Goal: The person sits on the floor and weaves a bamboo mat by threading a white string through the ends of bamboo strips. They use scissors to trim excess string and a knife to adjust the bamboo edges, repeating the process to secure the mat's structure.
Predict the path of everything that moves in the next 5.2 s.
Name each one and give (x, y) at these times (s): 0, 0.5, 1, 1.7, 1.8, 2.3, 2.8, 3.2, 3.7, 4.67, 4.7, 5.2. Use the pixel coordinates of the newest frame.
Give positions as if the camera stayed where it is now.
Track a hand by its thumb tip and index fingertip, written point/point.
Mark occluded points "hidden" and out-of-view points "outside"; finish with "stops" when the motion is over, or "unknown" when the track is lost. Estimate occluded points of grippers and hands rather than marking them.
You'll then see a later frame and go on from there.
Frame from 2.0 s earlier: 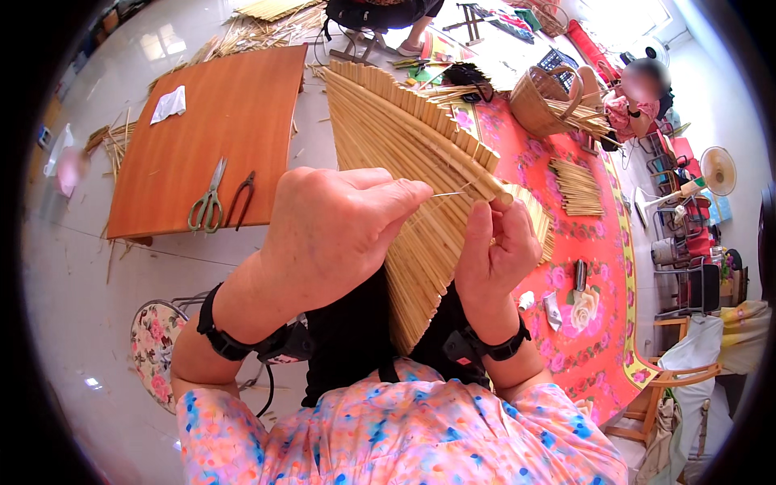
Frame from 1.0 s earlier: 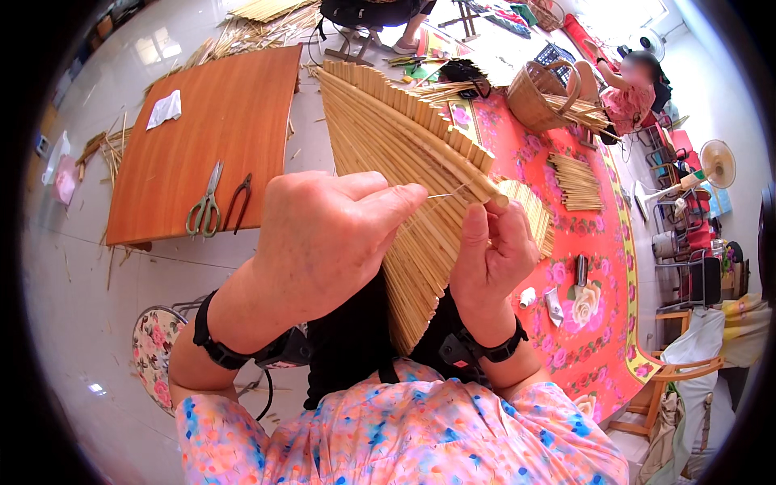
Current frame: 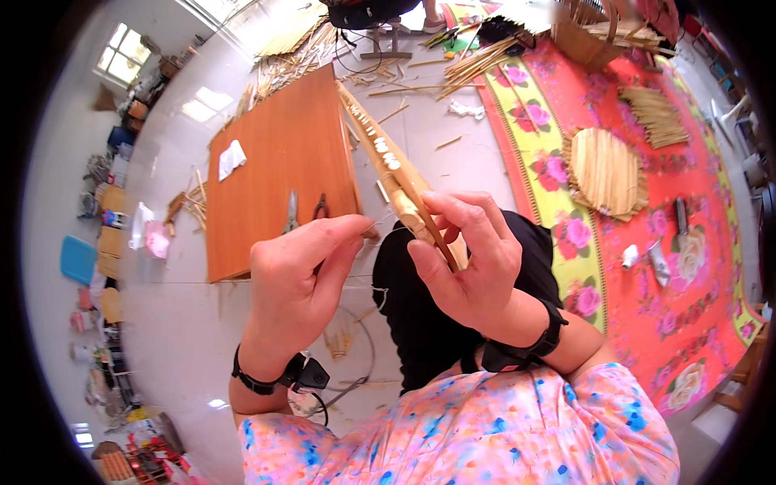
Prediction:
large woven bamboo mat: (400, 176) (426, 157) (432, 155) (432, 155) (430, 155) (424, 156) (408, 154) (422, 155) (423, 164) (427, 164) (427, 164) (410, 163)
metal needle with white string: (383, 235) hidden hidden hidden hidden hidden hidden hidden (423, 187) (432, 195) (431, 195) (425, 193)
left hand: (353, 239)/(364, 219) (339, 245)/(347, 228) (347, 240)/(355, 225) (352, 233)/(360, 219) (350, 233)/(356, 223) (346, 234)/(330, 236) (339, 240)/(325, 242) (310, 263)/(295, 269) (388, 219)/(398, 196) (391, 227)/(403, 201) (390, 227)/(403, 201) (388, 217)/(398, 199)
right hand: (412, 240)/(428, 195) (400, 253)/(417, 212) (406, 245)/(422, 205) (405, 243)/(427, 204) (401, 246)/(427, 206) (392, 232)/(422, 216) (390, 232)/(411, 209) (451, 188)/(472, 176) (470, 194)/(485, 172) (483, 197)/(495, 172) (483, 197)/(495, 172) (456, 198)/(470, 182)

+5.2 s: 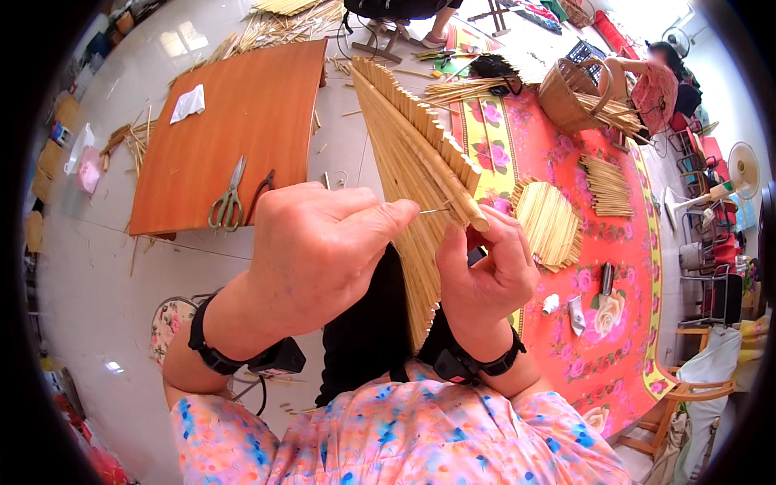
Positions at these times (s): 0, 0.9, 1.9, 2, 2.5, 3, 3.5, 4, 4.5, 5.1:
large woven bamboo mat: (412, 172) (394, 171) (385, 172) (384, 171) (365, 173) (375, 170) (377, 169) (380, 170) (355, 186) (295, 153)
metal needle with white string: (433, 210) (368, 214) hidden hidden hidden hidden hidden hidden hidden hidden
left hand: (383, 223)/(404, 208) (339, 218)/(360, 208) (341, 216)/(360, 203) (336, 214)/(354, 201) (315, 219)/(315, 210) (333, 210)/(328, 206) (331, 205)/(322, 180) (303, 101)/(281, 61) (341, 112)/(332, 54) (156, 373)/(63, 299)
right hand: (446, 221)/(469, 211) (402, 241)/(441, 212) (382, 243)/(419, 211) (380, 244)/(417, 210) (368, 246)/(404, 206) (365, 240)/(398, 206) (364, 237)/(392, 203) (381, 280)/(397, 258) (357, 326)/(326, 321) (386, 360)/(359, 294)

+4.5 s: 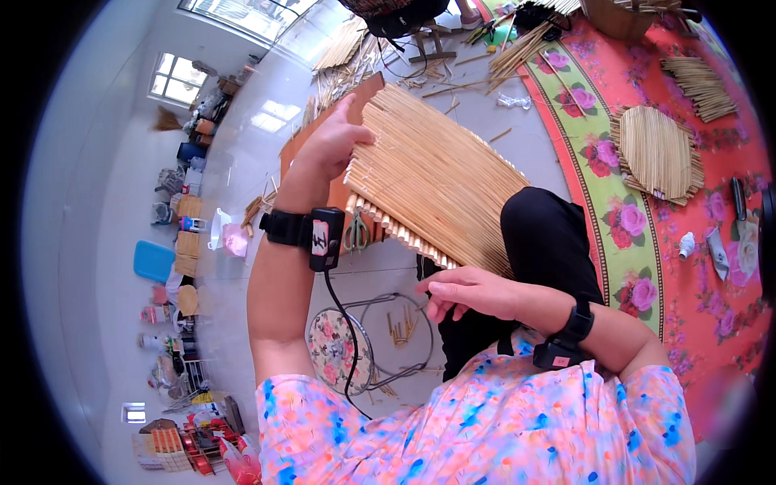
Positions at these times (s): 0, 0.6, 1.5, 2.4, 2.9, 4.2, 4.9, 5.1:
large woven bamboo mat: (434, 182) (343, 175) (434, 225) (464, 207) (471, 217) (453, 250) stops
green-handled scissors: (356, 228) (356, 228) (356, 228) (356, 228) (359, 221) (408, 310) (448, 320) (448, 318)
left hand: (372, 137)/(353, 99) (263, 317)/(213, 292) (434, 337)/(441, 307) (505, 323)/(520, 313) (361, 239)/(352, 236) (414, 343)/(405, 325) (429, 356)/(425, 334) (429, 354)/(425, 335)
right hand: (428, 291)/(418, 295) (434, 313)/(422, 264) (537, 252)/(529, 222) (563, 196)/(549, 182) (568, 199)/(561, 186) (507, 218)/(506, 197) (493, 264)/(491, 257) (491, 265)/(489, 258)

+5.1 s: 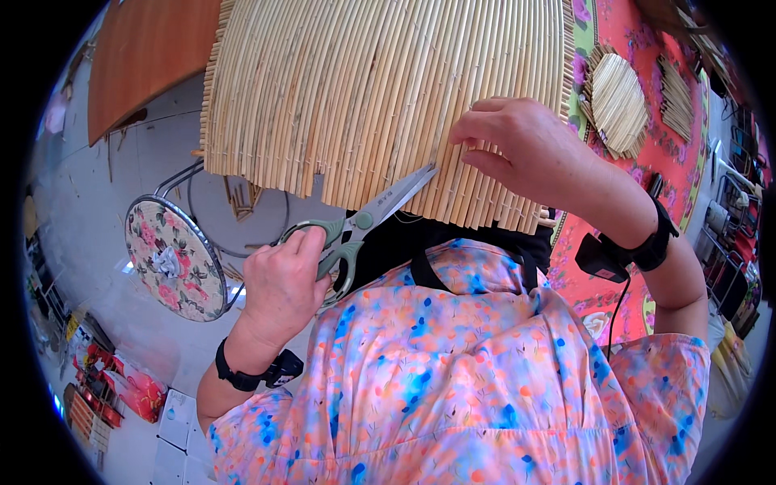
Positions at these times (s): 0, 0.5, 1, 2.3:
large woven bamboo mat: (386, 97) (386, 98) (379, 99) (369, 102)
right hand: (469, 153)/(463, 139) (459, 159)/(450, 145) (451, 167)/(456, 159) (449, 160)/(454, 149)

